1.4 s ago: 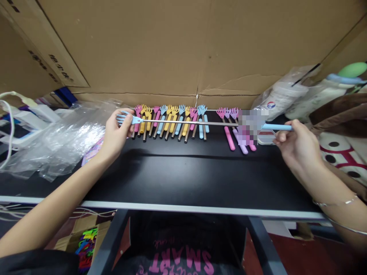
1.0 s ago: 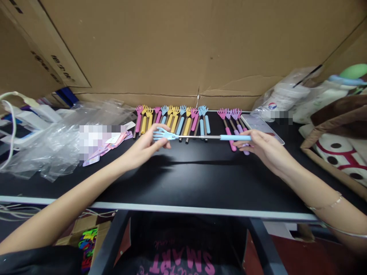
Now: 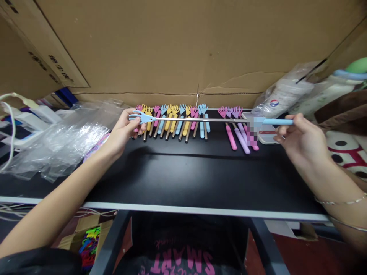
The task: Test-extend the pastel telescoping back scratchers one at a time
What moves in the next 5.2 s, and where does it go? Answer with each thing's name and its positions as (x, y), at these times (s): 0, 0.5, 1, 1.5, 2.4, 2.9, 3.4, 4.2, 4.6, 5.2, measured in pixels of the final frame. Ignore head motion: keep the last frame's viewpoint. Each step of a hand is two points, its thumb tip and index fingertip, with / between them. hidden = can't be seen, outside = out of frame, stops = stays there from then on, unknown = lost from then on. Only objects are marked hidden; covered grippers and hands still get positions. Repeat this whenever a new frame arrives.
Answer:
light blue telescoping back scratcher: (210, 120) (214, 123) (213, 133) (209, 133) (204, 122) (203, 139) (206, 140) (212, 119) (203, 122) (199, 124)
left hand: (143, 117)/(139, 115) (147, 120)/(138, 114) (168, 139)/(169, 127) (164, 129)/(170, 131) (136, 117)/(129, 110) (167, 138)/(167, 130) (174, 143)/(174, 135) (129, 107)/(134, 115) (124, 108)/(125, 116) (123, 111)/(123, 118)
right hand: (292, 112)/(289, 119) (301, 118)/(296, 122) (257, 131)/(248, 126) (251, 133)/(242, 131) (284, 115)/(276, 127) (242, 141)/(234, 139) (240, 141)/(229, 139) (303, 106)/(300, 120) (294, 112)/(294, 121) (285, 119)/(278, 115)

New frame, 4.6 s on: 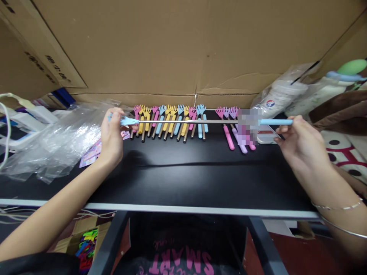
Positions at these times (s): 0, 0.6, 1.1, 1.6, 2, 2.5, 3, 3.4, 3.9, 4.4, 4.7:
light blue telescoping back scratcher: (201, 121) (196, 124) (195, 136) (199, 140) (204, 118) (216, 114) (208, 118) (197, 122) (197, 124) (199, 127) (201, 127)
left hand: (122, 108)/(123, 116) (121, 111)/(121, 118) (156, 132)/(155, 134) (166, 139)/(166, 137) (126, 114)/(138, 117) (105, 98)/(123, 109) (126, 115)/(122, 108) (128, 118)/(119, 111) (123, 119)/(113, 110) stops
right hand: (288, 112)/(289, 121) (280, 118)/(273, 114) (244, 136)/(236, 137) (241, 138)/(232, 142) (288, 112)/(277, 120) (338, 111)/(314, 117) (307, 117)/(301, 114) (282, 121)/(288, 119) (289, 125)/(291, 123) (292, 119)/(289, 132) (294, 118)/(292, 133)

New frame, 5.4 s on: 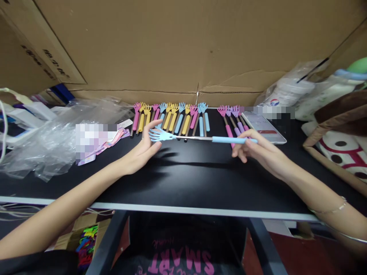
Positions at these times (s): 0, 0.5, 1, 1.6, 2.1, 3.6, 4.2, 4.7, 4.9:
light blue telescoping back scratcher: (203, 138) (202, 136) (208, 112) (206, 117) (203, 130) (219, 114) (207, 119) (204, 143) (207, 141)
left hand: (162, 142)/(162, 122) (163, 133)/(164, 125) (118, 104)/(130, 101) (126, 111)/(128, 104) (151, 126)/(149, 118) (121, 109)/(122, 105) (135, 114)/(129, 108) (167, 146)/(171, 136) (169, 144)/(172, 135)
right hand: (245, 140)/(240, 143) (243, 140)/(237, 143) (298, 109)/(298, 120) (295, 110)/(297, 125) (263, 128)/(270, 135) (344, 109)/(338, 115) (301, 114)/(304, 120) (242, 143)/(234, 146) (243, 142)/(234, 144)

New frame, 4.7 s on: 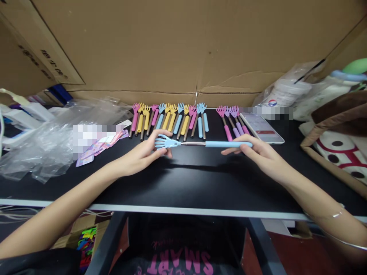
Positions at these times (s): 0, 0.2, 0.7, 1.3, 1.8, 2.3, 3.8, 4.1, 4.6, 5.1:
light blue telescoping back scratcher: (203, 144) (205, 142) (206, 137) (209, 135) (203, 139) (204, 144) (203, 140) (199, 142) (206, 137) (209, 135)
left hand: (166, 147)/(170, 136) (168, 145)/(171, 136) (153, 140)/(154, 130) (127, 140)/(129, 129) (149, 142)/(148, 133) (171, 147)/(169, 139) (167, 138)/(162, 143) (168, 140)/(163, 141) (140, 130)/(128, 141) (120, 130)/(113, 139)
right hand: (241, 143)/(232, 146) (241, 142)/(232, 145) (255, 139)/(251, 134) (299, 140)/(295, 145) (265, 143)/(271, 153) (239, 148)/(239, 152) (248, 142)/(254, 156) (239, 147)/(250, 160) (278, 141)/(284, 154) (304, 136)/(309, 149)

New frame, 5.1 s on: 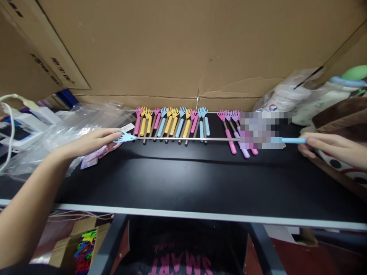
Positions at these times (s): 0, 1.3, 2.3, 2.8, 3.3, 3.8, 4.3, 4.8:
light blue telescoping back scratcher: (210, 139) (203, 148) (208, 137) (202, 140) (204, 145) (208, 153) (202, 142) (203, 140)
left hand: (124, 133)/(117, 142) (170, 141)/(165, 147) (131, 133)/(124, 142) (151, 136)/(147, 143) (171, 142)/(172, 142) (174, 148)/(175, 149) (155, 134)/(155, 137) (127, 133)/(131, 133)
right hand: (304, 141)/(310, 154) (243, 153)/(253, 161) (293, 138)/(296, 150) (263, 144)/(266, 154) (244, 147)/(240, 154) (240, 156)/(234, 160) (255, 150)/(260, 158) (286, 145)/(292, 156)

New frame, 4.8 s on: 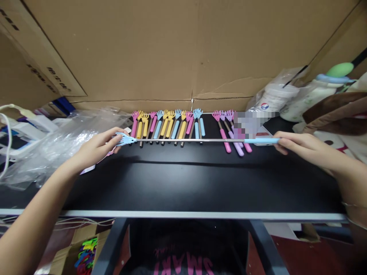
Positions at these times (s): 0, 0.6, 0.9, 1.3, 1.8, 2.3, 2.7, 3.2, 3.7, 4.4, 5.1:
light blue telescoping back scratcher: (198, 141) (198, 140) (202, 142) (202, 154) (203, 152) (217, 133) (226, 122) (215, 129) (215, 132) (218, 131) (220, 132)
left hand: (123, 137)/(127, 137) (131, 138)/(132, 143) (148, 140)/(150, 142) (168, 149)/(169, 150) (172, 141)/(176, 141) (178, 148)/(178, 141) (177, 151)/(181, 150) (176, 152)/(182, 151) (175, 153)/(181, 151) stops
right hand: (277, 141)/(284, 151) (274, 140)/(278, 150) (261, 139)/(263, 148) (231, 156)/(228, 160) (224, 159)/(219, 153) unknown

